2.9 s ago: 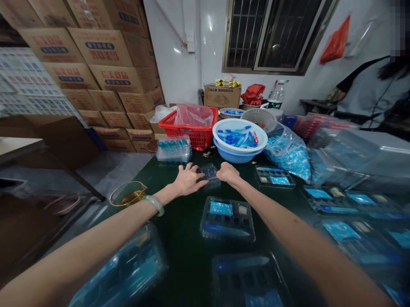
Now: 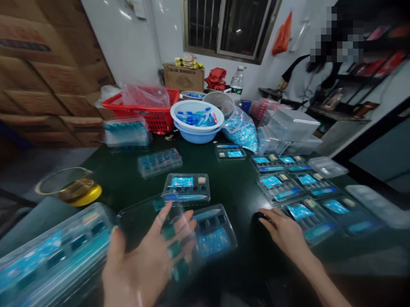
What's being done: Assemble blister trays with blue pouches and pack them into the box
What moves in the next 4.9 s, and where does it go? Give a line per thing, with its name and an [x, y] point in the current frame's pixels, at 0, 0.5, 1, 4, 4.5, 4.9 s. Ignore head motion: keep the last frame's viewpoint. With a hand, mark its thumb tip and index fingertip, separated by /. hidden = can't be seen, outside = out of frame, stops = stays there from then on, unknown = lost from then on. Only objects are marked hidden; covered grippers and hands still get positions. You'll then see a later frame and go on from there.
clear blister lid with teal squares: [160, 243] [176, 248] [172, 248] hidden [139, 169] [184, 160]
blister tray with blue pouch: [231, 153] [231, 153] [231, 153] [231, 153] [227, 155] [226, 167]
small teal square piece: [259, 217] [257, 216] [172, 220] hidden hidden hidden
left hand: [121, 227]/[172, 206] [140, 226]/[184, 209] [145, 233]/[180, 211] unknown
right hand: [264, 217]/[260, 211] [256, 219]/[255, 212] [186, 226]/[179, 222] [217, 165]/[214, 162] [230, 164]/[227, 161] [236, 180]/[229, 174]

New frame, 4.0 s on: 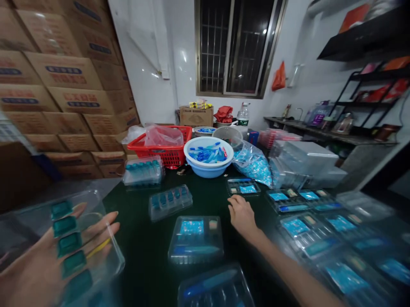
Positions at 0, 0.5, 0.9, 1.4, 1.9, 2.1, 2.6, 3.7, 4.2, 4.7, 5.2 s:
clear blister lid with teal squares: hidden [152, 218] [196, 204] [220, 196] [241, 196] [240, 200] [242, 202] [203, 230] [199, 233] stops
blister tray with blue pouch: [243, 187] [241, 191] [241, 207] [242, 206] [247, 206] [245, 203] [246, 205] [204, 235] [199, 238] stops
blister tray with blue pouch: [215, 292] [215, 292] [215, 292] [215, 292] [215, 292] [215, 292] [215, 292] [215, 292] [215, 292] outside outside
right hand: [231, 206]/[227, 201] [245, 203]/[241, 198] [253, 225]/[245, 217] [256, 228]/[248, 223] [255, 226]/[250, 223] [266, 222]/[258, 219] [267, 222]/[261, 213] [268, 222]/[264, 212] [268, 224]/[264, 214] [260, 301]/[249, 304] outside

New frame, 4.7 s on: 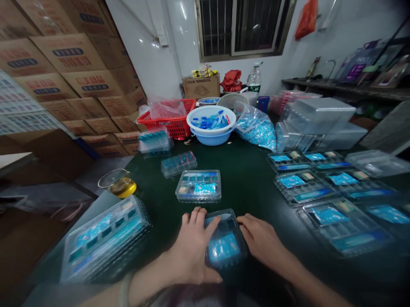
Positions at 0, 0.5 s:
blister tray with blue pouch: [219, 240] [210, 237]
left hand: [222, 284]/[220, 216] [192, 264]/[216, 208]
right hand: [243, 223]/[235, 225] [243, 235]/[233, 226]

